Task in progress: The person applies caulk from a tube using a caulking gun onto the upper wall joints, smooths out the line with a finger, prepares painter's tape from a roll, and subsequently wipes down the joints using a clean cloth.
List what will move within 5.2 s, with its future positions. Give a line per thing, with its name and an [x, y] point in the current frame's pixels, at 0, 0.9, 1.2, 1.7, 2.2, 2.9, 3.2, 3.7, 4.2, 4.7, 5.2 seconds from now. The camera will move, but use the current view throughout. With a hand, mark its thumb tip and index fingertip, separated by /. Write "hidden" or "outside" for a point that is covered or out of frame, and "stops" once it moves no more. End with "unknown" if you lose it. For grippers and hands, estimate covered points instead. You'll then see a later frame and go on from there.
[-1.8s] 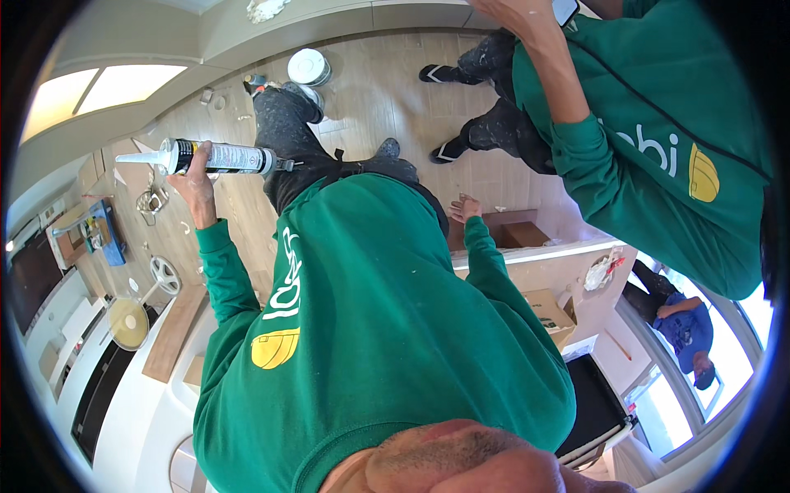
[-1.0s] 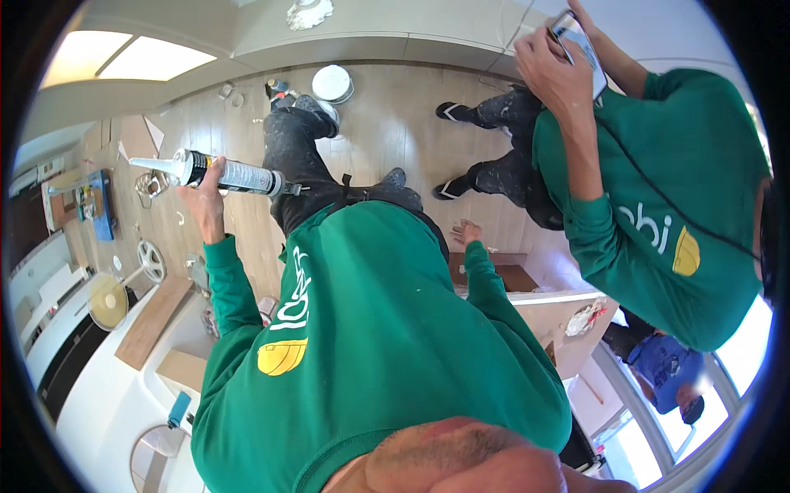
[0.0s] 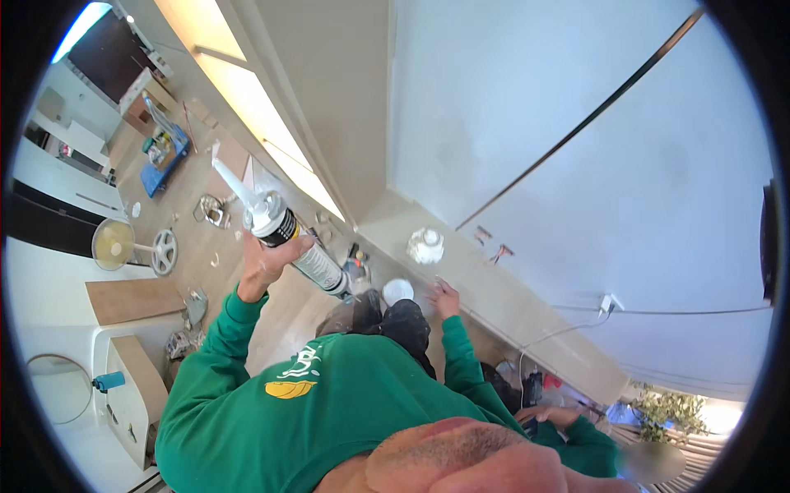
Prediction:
caulking gun with caulk tube: [302, 250] [489, 45] [486, 26] [478, 4] [478, 3] [476, 21] [475, 35] [470, 49] [469, 61] [427, 112] [333, 199]
small white cloth: hidden hidden [443, 18] [431, 6] [444, 10] [443, 30] [442, 42] [441, 60] [439, 71] hidden hidden
left hand: [307, 242]/[291, 216] outside/[475, 12] outside outside outside outside outside/[468, 10] [464, 1]/[461, 24] [461, 14]/[458, 35] [426, 58]/[426, 58] [339, 199]/[321, 174]
right hand: [435, 286]/[435, 275] [462, 161]/[466, 139] [469, 131]/[470, 116] [465, 103]/[466, 87] [464, 101]/[468, 90] [464, 117]/[467, 109] [464, 129]/[467, 121] [463, 140]/[467, 134] [464, 151]/[468, 146] [443, 206]/[463, 166] [463, 224]/[470, 207]

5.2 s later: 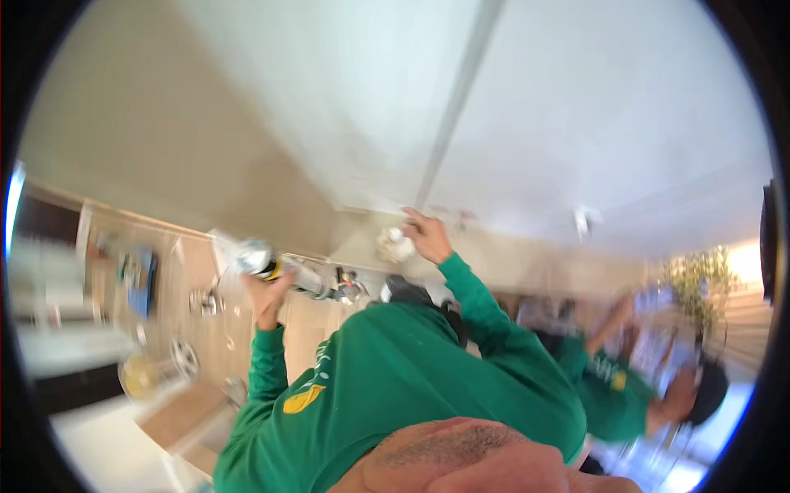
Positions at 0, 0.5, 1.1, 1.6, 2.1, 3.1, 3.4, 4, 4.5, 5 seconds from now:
caulking gun with caulk tube: [286, 271] [280, 322] [285, 323] [288, 324] [290, 325] [287, 321] [290, 326] [287, 264] [350, 162] [345, 143]
left hand: [291, 269]/[268, 257] [286, 315]/[265, 311] [287, 317]/[268, 316] [288, 318]/[273, 319] [292, 320]/[272, 320] [289, 313]/[277, 316] [292, 318]/[280, 320] [301, 257]/[278, 248] [317, 120]/[328, 133] [314, 107]/[325, 120]
right hand: [403, 227]/[403, 209] [258, 34]/[250, 11] [254, 15]/outside [265, 51]/[250, 32] [277, 73]/[260, 53] [226, 12]/outside [260, 64]/[240, 39] [371, 199]/[358, 183] [391, 249]/[382, 215] [384, 223]/[378, 209]

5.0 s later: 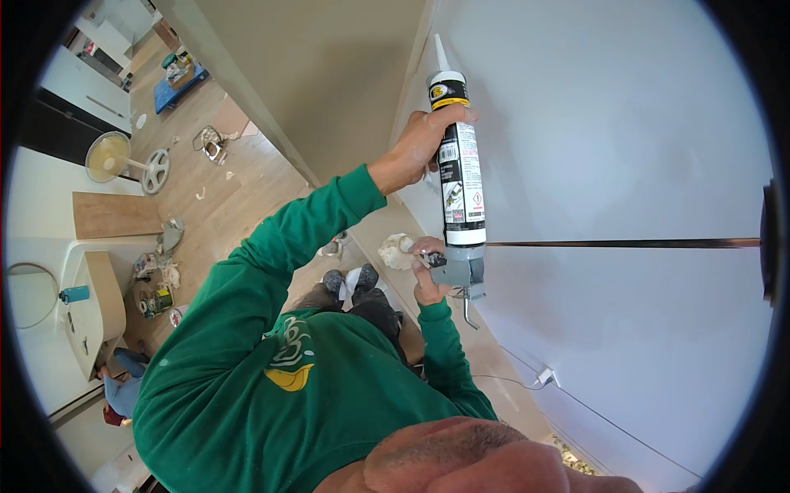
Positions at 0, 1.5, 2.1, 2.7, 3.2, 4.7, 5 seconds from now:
caulking gun with caulk tube: [458, 173] [453, 163] [449, 167] [442, 168] [454, 151] [240, 272] [243, 269]
left hand: [470, 116]/[464, 134] [459, 108]/[456, 121] [453, 116]/[452, 129] [449, 118]/[449, 134] [463, 90]/[464, 108] [243, 262]/[229, 232] [244, 261]/[232, 234]
right hand: [417, 264]/[424, 251] [423, 248]/[426, 243] [426, 257]/[424, 250] [420, 258]/[424, 245] [422, 239]/[427, 224] outside outside

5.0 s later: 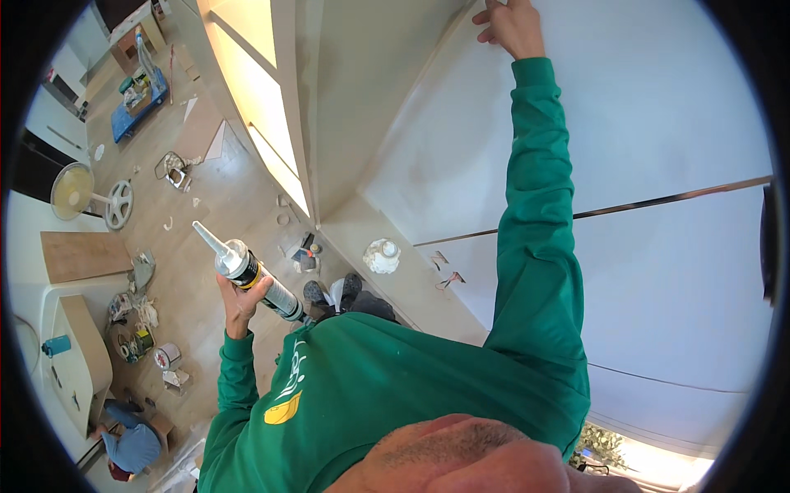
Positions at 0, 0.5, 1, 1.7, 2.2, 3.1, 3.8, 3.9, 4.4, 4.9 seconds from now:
caulking gun with caulk tube: [265, 287] [264, 287] [260, 291] [262, 296] [262, 294] [270, 283] [358, 138] [556, 46] hidden hidden
left hand: [267, 279]/[247, 253] [263, 279]/[246, 257] [260, 285]/[244, 264] [260, 289]/[244, 271] [260, 285]/[244, 268] [272, 278]/[254, 261] [348, 114]/[336, 83] unknown
right hand: outside [466, 63]/[476, 17] [431, 107]/[438, 70] [411, 150]/[409, 123] [448, 76]/[460, 43] outside [411, 186]/[420, 143] [413, 197]/[458, 144] [714, 140]/[738, 130] unknown

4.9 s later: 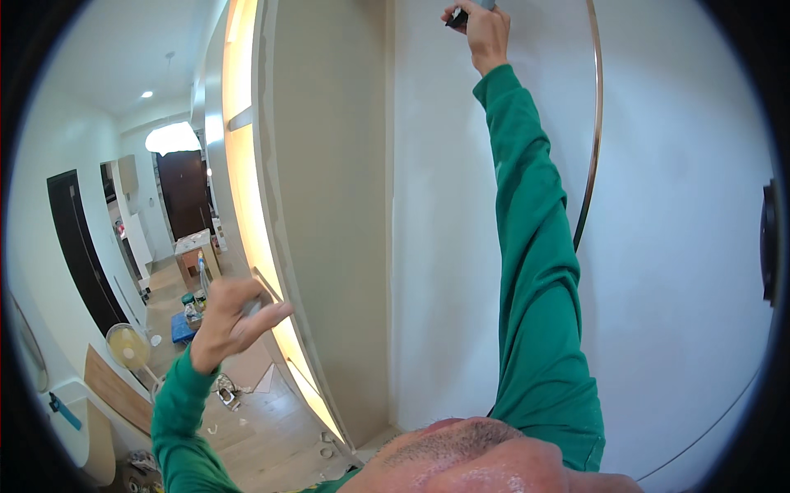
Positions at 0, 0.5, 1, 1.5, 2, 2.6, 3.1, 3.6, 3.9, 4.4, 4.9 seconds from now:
caulking gun with caulk tube: [469, 10] outside outside outside outside outside outside outside outside [458, 9] [444, 19]
small white cloth: [253, 306] [215, 384] [207, 388] [207, 388] [210, 391] [211, 393] [211, 392] [212, 394] [213, 396] [221, 401] [226, 403]
left hand: [286, 307]/[261, 308] [211, 360]/[223, 382] [202, 366]/[216, 385] [201, 367]/[215, 385] [205, 370]/[219, 388] [207, 372]/[220, 389] [208, 370]/[221, 389] [208, 372]/[221, 392] [210, 374]/[222, 395] [220, 376]/[232, 401] [226, 379]/[236, 403]
right hand: outside/[453, 2] outside outside outside outside outside outside [457, 6]/[464, 24] [457, 24]/[463, 44] [464, 48]/[472, 66] [466, 61]/[473, 76]

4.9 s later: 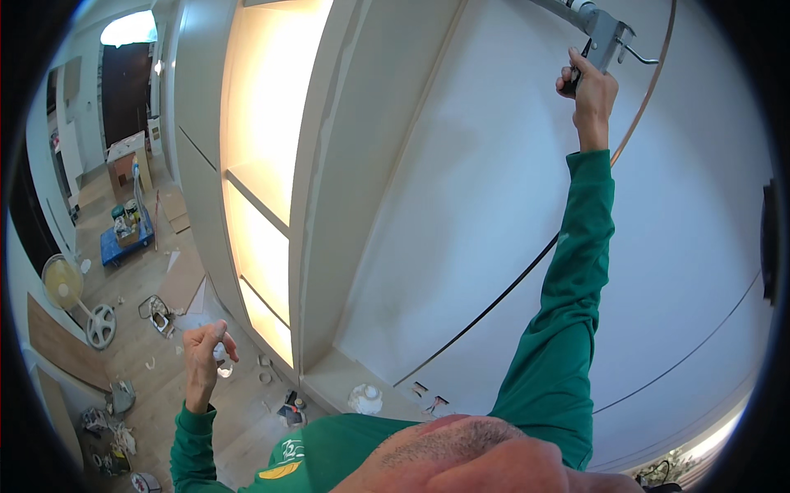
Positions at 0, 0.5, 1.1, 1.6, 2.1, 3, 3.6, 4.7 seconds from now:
caulking gun with caulk tube: [573, 10] [557, 25] [546, 53] [525, 75] [509, 104] [489, 125] [496, 211] [196, 322]
small white cloth: [221, 354] [231, 352] [252, 353] [260, 349] [258, 351] [258, 343] [284, 344] hidden
left hand: [219, 323]/[230, 351] [216, 346]/[216, 336] [240, 350]/[241, 339] [246, 347]/[249, 338] [243, 353]/[252, 341] [242, 342]/[253, 333] [265, 317]/[280, 324] [166, 304]/[181, 289]
right hand: [572, 50]/[568, 62] [562, 81]/[557, 93] [552, 115]/[547, 129] [538, 145]/[532, 163] [521, 177]/[517, 194] [501, 205]/[500, 216] [487, 311]/[490, 285] [291, 386]/[284, 374]

